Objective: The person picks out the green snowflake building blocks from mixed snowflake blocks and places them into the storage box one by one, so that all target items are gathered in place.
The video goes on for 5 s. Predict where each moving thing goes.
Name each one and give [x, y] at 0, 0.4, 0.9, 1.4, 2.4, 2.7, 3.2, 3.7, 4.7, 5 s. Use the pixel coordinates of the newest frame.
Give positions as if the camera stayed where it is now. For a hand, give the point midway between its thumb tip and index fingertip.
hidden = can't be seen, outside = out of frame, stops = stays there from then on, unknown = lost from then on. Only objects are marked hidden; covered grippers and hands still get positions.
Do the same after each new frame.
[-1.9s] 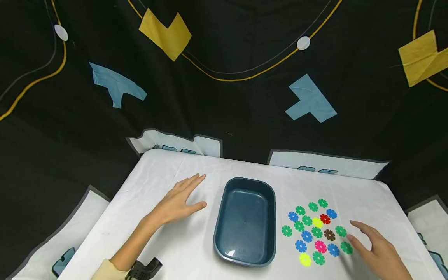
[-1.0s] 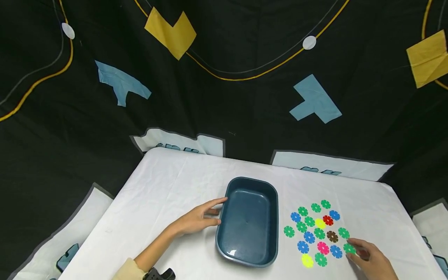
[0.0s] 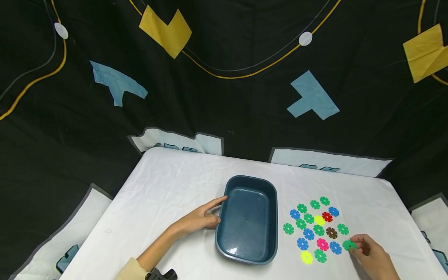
green snowflake block: [349, 246] [336, 237] [289, 224] [243, 231] [228, 240] stops
right hand: [343, 245] [331, 234] [285, 219] [240, 226] [226, 236] [225, 237] [226, 234] [258, 216] [284, 227] [285, 227]

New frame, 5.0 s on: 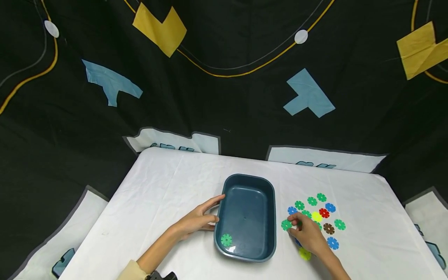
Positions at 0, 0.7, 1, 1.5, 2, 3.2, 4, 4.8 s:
green snowflake block: [286, 225] [281, 212] [261, 214] [240, 217] [232, 226] [229, 227] stops
right hand: [283, 224] [278, 211] [258, 212] [238, 214] [231, 222] [229, 222] [284, 200] [294, 205]

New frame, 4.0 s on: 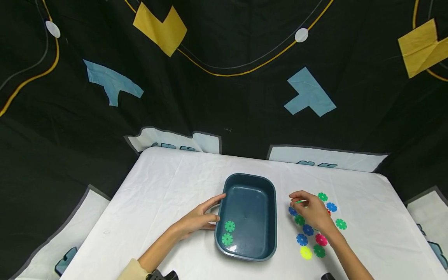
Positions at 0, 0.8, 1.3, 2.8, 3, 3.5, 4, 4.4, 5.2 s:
green snowflake block: hidden [301, 203] [301, 203] [235, 213] [235, 215] stops
right hand: [285, 199] [295, 204] [297, 201] [233, 210] [232, 211] [232, 213] [231, 213] [247, 202] [308, 197]

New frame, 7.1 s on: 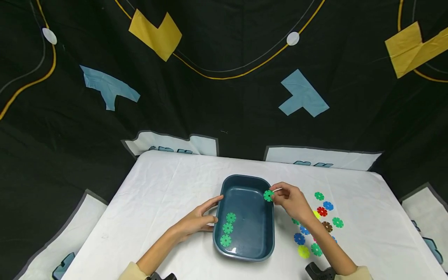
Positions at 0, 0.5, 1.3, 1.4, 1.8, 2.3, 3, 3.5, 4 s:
green snowflake block: [269, 195] [244, 202] [235, 207] stops
right hand: [266, 192] [242, 199] [233, 205] [233, 204] [232, 204] [233, 202] [292, 196] [317, 199] [315, 198]

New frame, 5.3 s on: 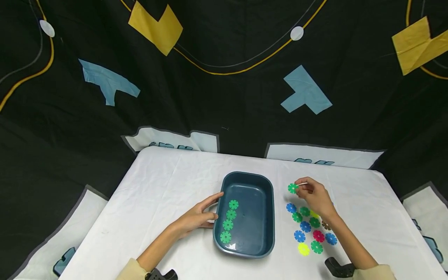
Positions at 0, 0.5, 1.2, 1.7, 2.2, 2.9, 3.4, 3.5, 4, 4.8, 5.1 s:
green snowflake block: [293, 188] [260, 192] [239, 195] [237, 196] stops
green snowflake block: [338, 220] [338, 220] [338, 220] [338, 220] [338, 220] [338, 220] [338, 220] [338, 220] [338, 220] [329, 213] [300, 207]
right hand: [291, 186] [257, 190] [238, 192] [235, 192] [233, 192] [253, 185] [312, 201] [321, 204] [332, 215] [322, 209] [296, 203]

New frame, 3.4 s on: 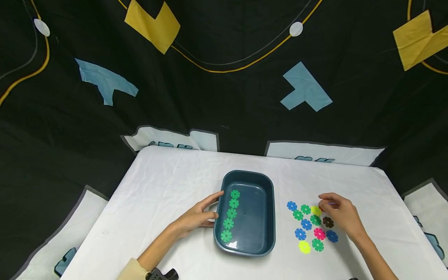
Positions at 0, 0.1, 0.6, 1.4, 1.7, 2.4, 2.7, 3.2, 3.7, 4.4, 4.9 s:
green snowflake block: [339, 218] [339, 218] [339, 218] [329, 211] [300, 206] [242, 230] [238, 237] stops
right hand: [313, 199] [322, 202] [332, 213] [323, 207] [296, 201] [239, 225] [234, 232] [233, 232] [235, 226] [289, 212] [291, 214]

